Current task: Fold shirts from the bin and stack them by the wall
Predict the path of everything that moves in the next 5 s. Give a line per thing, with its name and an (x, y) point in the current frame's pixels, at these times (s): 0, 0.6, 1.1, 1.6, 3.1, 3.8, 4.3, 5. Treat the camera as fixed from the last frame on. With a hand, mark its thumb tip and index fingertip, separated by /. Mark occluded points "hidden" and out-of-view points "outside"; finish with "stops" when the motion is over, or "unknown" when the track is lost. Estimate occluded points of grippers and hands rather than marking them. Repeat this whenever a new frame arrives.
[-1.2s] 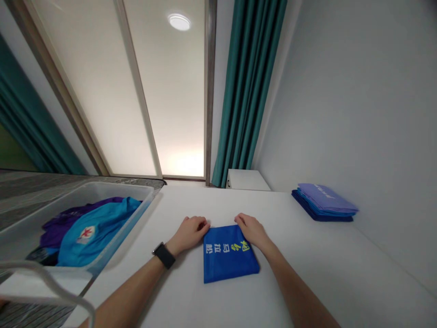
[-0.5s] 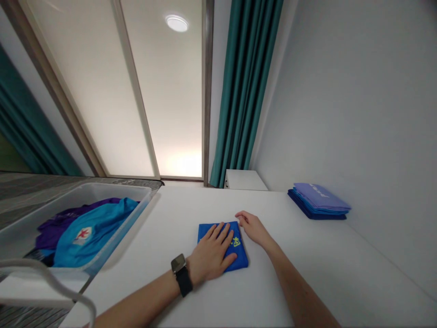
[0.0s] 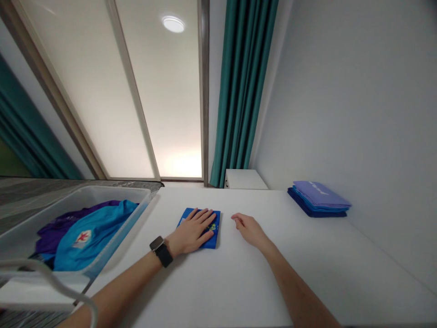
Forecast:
folded royal blue shirt with Chinese lettering: (199, 228) (200, 228) (200, 229) (225, 246) (231, 250) stops
left hand: (213, 233)/(219, 215) (210, 223)/(213, 211) (190, 211)/(192, 209) (200, 224)/(198, 235) (209, 226)/(202, 235) (208, 225)/(203, 231) stops
right hand: (236, 220)/(231, 220) (228, 226)/(222, 228) (224, 208)/(222, 213) (230, 221)/(229, 222) (226, 218)/(229, 224) (228, 217)/(230, 223) (228, 218)/(229, 223) (231, 215)/(228, 218)

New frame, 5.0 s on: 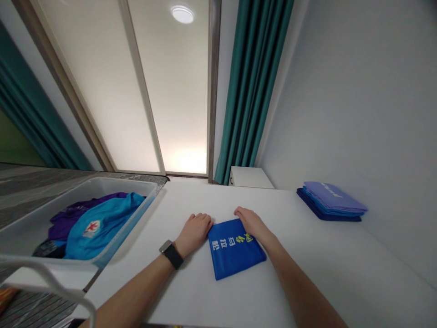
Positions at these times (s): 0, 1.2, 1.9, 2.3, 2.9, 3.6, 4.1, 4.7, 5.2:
folded royal blue shirt with Chinese lettering: (236, 246) (225, 237) (227, 237) (231, 233) (229, 229) stops
left hand: (212, 223)/(209, 227) (219, 239)/(220, 222) (223, 247)/(220, 224) (223, 237)/(217, 230) (220, 231)/(222, 214) (219, 234)/(222, 215) (230, 225)/(232, 208) (247, 242)/(243, 213) (245, 233)/(242, 211)
right hand: (238, 213)/(234, 216) (221, 231)/(217, 217) (227, 223)/(225, 211) (249, 209)/(246, 203) (232, 224)/(230, 210) (236, 223)/(237, 210) (257, 204)/(250, 198) (250, 207)/(241, 202) (259, 206)/(249, 199)

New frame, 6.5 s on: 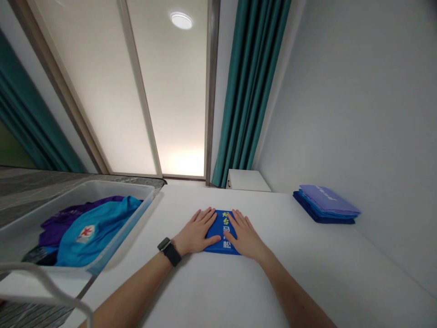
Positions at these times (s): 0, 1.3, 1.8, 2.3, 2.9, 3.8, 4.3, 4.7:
left hand: (221, 238)/(220, 214) (211, 228)/(212, 207) (225, 248)/(223, 218) (218, 233)/(217, 212) (231, 256)/(241, 237) (222, 210)/(224, 204) (225, 215)/(219, 217) (217, 214)/(211, 215)
right hand: (225, 232)/(228, 214) (242, 225)/(242, 211) (224, 247)/(224, 218) (224, 249)/(225, 219) (245, 214)/(241, 212) (233, 213)/(232, 215) (234, 209)/(237, 205) (231, 211)/(232, 207)

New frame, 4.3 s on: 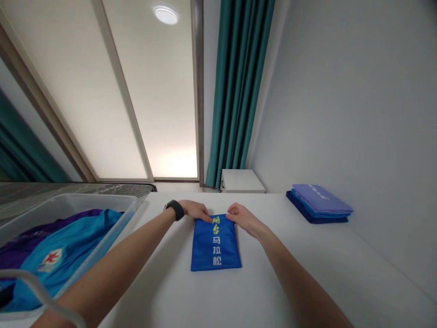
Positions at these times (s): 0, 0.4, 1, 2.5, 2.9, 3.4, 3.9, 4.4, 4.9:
folded royal blue shirt with Chinese lettering: (216, 241) (215, 241) (251, 235) (321, 243) (331, 244) (333, 196) (322, 193) (320, 192) (324, 191)
left hand: (215, 225)/(209, 227) (205, 225)/(200, 225) (240, 219)/(240, 220) (307, 220)/(305, 223) (314, 219)/(315, 223) (315, 182)/(318, 182) (312, 179)/(312, 180) (309, 179)/(309, 180) (320, 186)/(315, 178)
right hand: (225, 216)/(228, 212) (222, 219)/(223, 213) (252, 220)/(249, 218) (324, 221)/(316, 221) (338, 233)/(324, 234) (337, 188)/(333, 189) (328, 186)/(327, 186) (341, 196)/(338, 188) (350, 198)/(338, 193)

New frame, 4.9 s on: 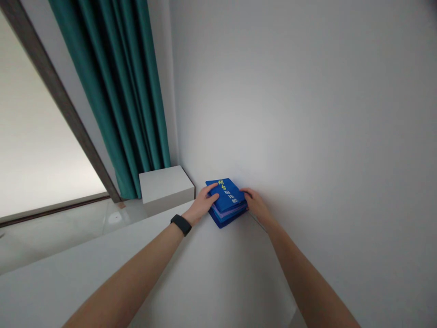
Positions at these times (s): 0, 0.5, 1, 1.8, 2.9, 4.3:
left hand: (220, 194)/(217, 183) (220, 199)/(219, 190) (224, 204)/(228, 201) (214, 191)/(215, 187) (229, 203)/(219, 186) (225, 211)/(232, 199)
right hand: (245, 195)/(238, 191) (244, 193)/(238, 192) (248, 198)/(242, 194) (246, 202)/(239, 197) (221, 186)/(218, 183) (241, 212)/(242, 197)

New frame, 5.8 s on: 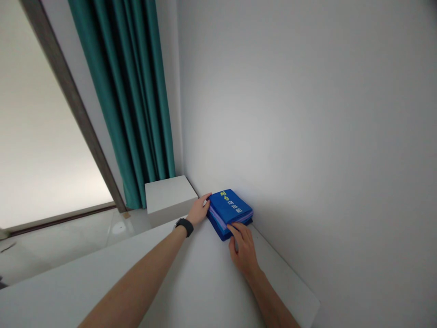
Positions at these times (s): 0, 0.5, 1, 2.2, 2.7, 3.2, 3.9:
left hand: (209, 200)/(212, 194) (215, 210)/(220, 203) (228, 222)/(230, 221) (228, 224)/(235, 211) (230, 212)/(222, 195) (230, 227)/(222, 202) (210, 242)/(212, 225)
right hand: (235, 238)/(227, 224) (237, 238)/(228, 224) (236, 237)/(227, 224) (243, 224)/(242, 207) (244, 226)/(243, 209) (246, 227)/(246, 211) (234, 242)/(229, 226)

